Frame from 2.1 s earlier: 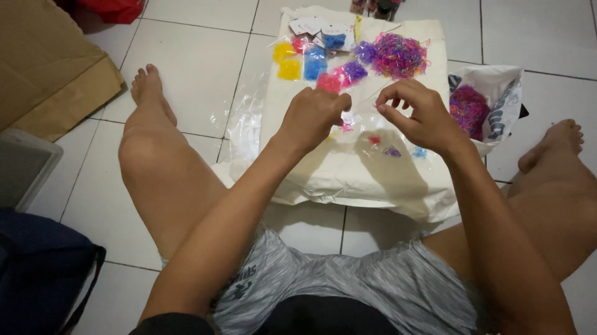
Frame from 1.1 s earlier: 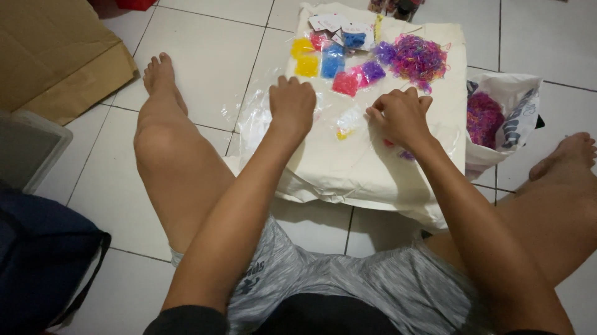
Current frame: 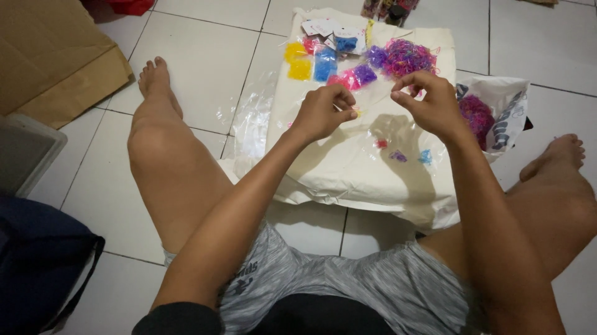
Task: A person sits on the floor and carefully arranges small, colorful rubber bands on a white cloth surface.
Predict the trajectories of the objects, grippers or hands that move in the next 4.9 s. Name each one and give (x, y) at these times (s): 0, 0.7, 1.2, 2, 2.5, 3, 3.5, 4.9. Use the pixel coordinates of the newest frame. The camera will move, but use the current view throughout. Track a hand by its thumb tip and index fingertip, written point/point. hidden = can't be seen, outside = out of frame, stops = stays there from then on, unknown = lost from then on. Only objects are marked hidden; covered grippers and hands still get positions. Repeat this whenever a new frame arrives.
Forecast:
small clear bag of yellow rubber bands: (358, 112) (366, 114) (365, 115) (368, 116) (370, 117) (373, 117) (368, 119) (352, 133)
left hand: (351, 117)/(351, 104) (359, 123)/(358, 111) (362, 119)/(361, 111) (366, 118)/(364, 112) (366, 120)/(369, 105) (365, 126)/(371, 104) (361, 126)/(367, 102) (307, 124)/(298, 103)
right hand: (394, 98)/(396, 89) (376, 125)/(375, 110) (370, 122)/(369, 110) (369, 118)/(372, 113) (375, 118)/(380, 108) (376, 121)/(379, 108) (372, 122)/(371, 111) (382, 120)/(384, 115)

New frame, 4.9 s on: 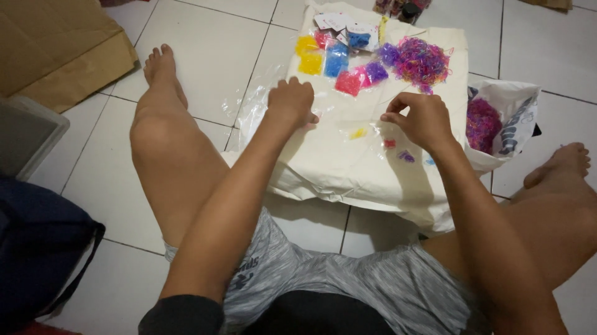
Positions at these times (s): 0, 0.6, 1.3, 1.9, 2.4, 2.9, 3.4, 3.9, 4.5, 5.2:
small clear bag of pink rubber bands: hidden (326, 104) (349, 121) (350, 123) (340, 117) (318, 124) hidden hidden (310, 122) (310, 122)
small clear bag of blue rubber bands: (431, 161) (431, 161) (431, 161) (431, 161) (431, 161) (431, 161) (431, 161) (431, 161) (431, 161) (405, 149)
left hand: (312, 120)/(304, 99) (333, 91)/(331, 80) (355, 112)/(359, 101) (356, 116)/(361, 101) (346, 108)/(342, 90) (309, 106)/(313, 95) (307, 111)/(313, 100) (328, 112)/(312, 95) (385, 158)/(395, 140) (412, 163)/(402, 130)
right hand: (388, 119)/(390, 114) (394, 113)/(399, 107) (385, 103)/(385, 96) (382, 103)/(384, 98) (454, 105)/(446, 101) (430, 102)/(433, 98) (436, 108)/(435, 98) (440, 113)/(437, 108) (437, 107)/(437, 107) (425, 123)/(423, 120)

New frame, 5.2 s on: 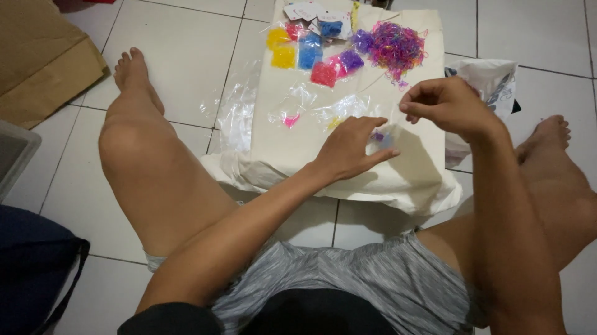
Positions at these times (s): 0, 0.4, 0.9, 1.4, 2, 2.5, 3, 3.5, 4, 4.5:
small clear bag of blue rubber bands: (385, 140) (374, 140) (371, 140) (370, 134) (376, 130) (408, 136) (412, 158) stops
small clear bag of purple rubber bands: (377, 137) (377, 137) (377, 137) (377, 137) (377, 137) (377, 137) (377, 137) (365, 125) (359, 120) (357, 125)
left hand: (395, 154)/(383, 121) (375, 132)/(377, 117) (373, 132)/(374, 116) (368, 148)/(377, 122) (374, 148)/(382, 116) (353, 142)/(355, 132) (346, 139)/(344, 137) (363, 128)/(356, 102) (358, 107)/(355, 106) (354, 113)/(355, 101)
right hand: (406, 112)/(403, 109) (404, 108)/(402, 107) (399, 107)/(393, 116) (394, 112)/(392, 110) (392, 119)/(387, 113) (416, 121)/(424, 83) (396, 121)/(397, 115) (399, 106)/(396, 81) (407, 95)/(403, 88) (401, 88)/(404, 87)

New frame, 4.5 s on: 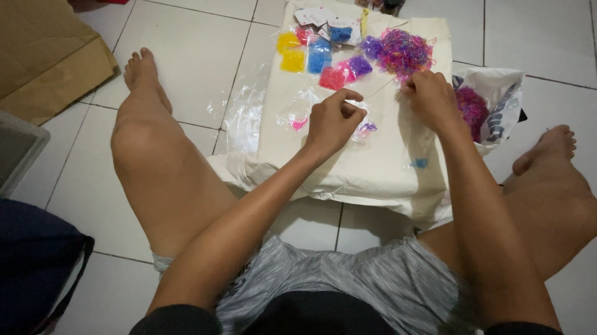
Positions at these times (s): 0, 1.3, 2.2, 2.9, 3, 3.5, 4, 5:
small clear bag of purple rubber bands: (368, 127) (364, 138) (365, 129) (382, 145) stops
left hand: (361, 115)/(362, 103) (376, 128)/(378, 124) (382, 138)/(380, 121) (329, 123)/(332, 105) (328, 123)/(333, 104) (354, 129)/(349, 111) (353, 136)/(343, 112) (377, 121)/(374, 107)
right hand: (406, 91)/(408, 91) (408, 99)/(407, 98) (400, 101)/(400, 100) (427, 102)/(421, 97) (423, 99)/(425, 93) (399, 102)/(397, 96) (382, 112)/(384, 107) (401, 101)/(400, 97)

